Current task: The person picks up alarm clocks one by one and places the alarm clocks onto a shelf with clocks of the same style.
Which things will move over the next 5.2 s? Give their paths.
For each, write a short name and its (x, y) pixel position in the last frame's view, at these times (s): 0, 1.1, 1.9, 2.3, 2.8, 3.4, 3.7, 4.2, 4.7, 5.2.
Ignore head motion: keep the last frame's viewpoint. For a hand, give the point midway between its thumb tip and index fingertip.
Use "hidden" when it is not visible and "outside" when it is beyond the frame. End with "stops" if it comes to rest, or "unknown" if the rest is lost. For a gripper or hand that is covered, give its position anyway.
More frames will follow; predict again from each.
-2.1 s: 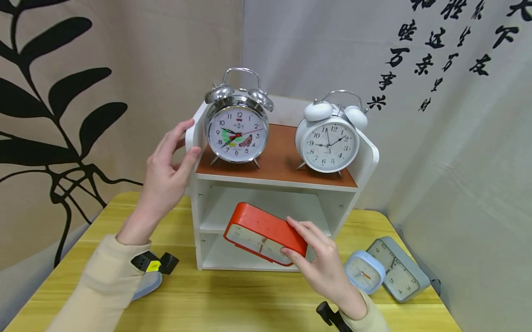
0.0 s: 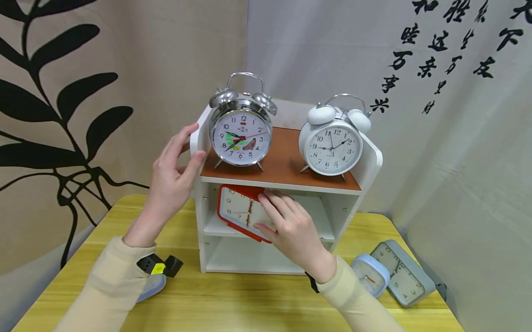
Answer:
red rectangular alarm clock: (250, 213) (241, 207) stops
right hand: (253, 209) (247, 201) (246, 200) (243, 202) (244, 222) (263, 235) (279, 239) (322, 240) (366, 243) (377, 242)

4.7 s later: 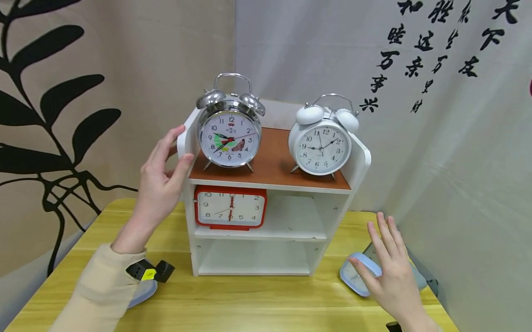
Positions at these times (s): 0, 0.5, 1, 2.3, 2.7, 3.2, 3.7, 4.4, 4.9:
gray rectangular alarm clock: (395, 269) (395, 269) (395, 269) (393, 269) (393, 269) (392, 268) (392, 263) (386, 252) (370, 262)
right hand: (356, 242) (368, 240) (380, 246) (388, 258) (389, 259) (388, 259) (391, 256) (391, 249) (375, 260)

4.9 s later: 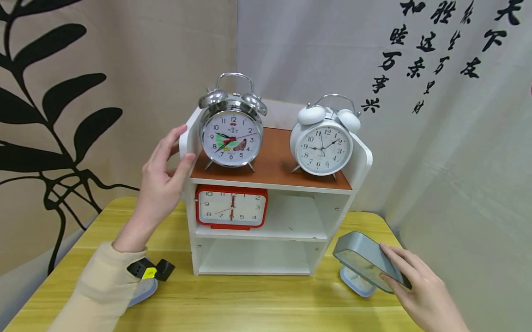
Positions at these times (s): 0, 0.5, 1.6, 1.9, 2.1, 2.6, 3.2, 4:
gray rectangular alarm clock: (372, 263) (354, 271) (299, 247) (294, 238) (291, 232) (290, 227) (291, 225) (290, 222)
right hand: (376, 261) (358, 270) (307, 246) (298, 234) (293, 230) (293, 226) (290, 220) (286, 220)

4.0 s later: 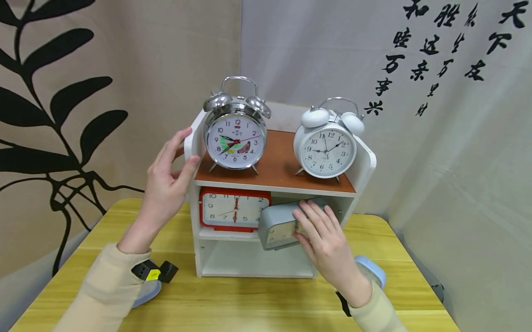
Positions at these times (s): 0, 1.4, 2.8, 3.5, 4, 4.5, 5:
gray rectangular alarm clock: (293, 224) (301, 221) (302, 221) (305, 218) stops
right hand: (290, 222) (298, 215) (298, 217) (299, 212) (297, 208) stops

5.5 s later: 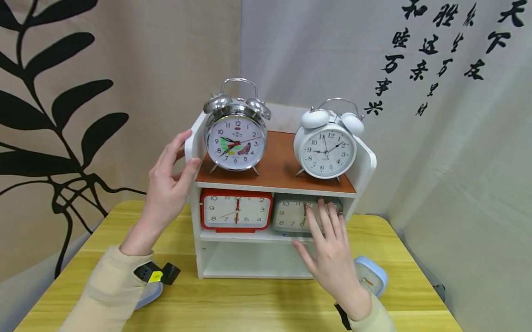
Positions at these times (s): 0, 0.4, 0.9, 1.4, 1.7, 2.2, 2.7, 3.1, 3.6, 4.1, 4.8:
small light blue alarm clock: (367, 278) (367, 278) (367, 278) (367, 278) (367, 278) (367, 278) (367, 278) (365, 278) (361, 281) (356, 284) (337, 287)
right hand: (296, 224) (305, 236) (322, 251) (345, 256) (352, 259) (359, 265) (361, 271) (363, 271) (359, 274) (354, 277) (335, 285)

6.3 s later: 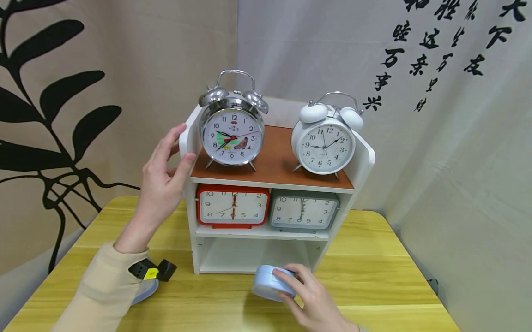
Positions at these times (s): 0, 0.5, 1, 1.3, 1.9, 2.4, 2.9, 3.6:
small light blue alarm clock: (275, 283) (257, 283) (242, 274) (237, 268) (230, 259) (227, 257) stops
right hand: (271, 282) (251, 282) (237, 273) (231, 269) (224, 260) (221, 258) (222, 256) (225, 252)

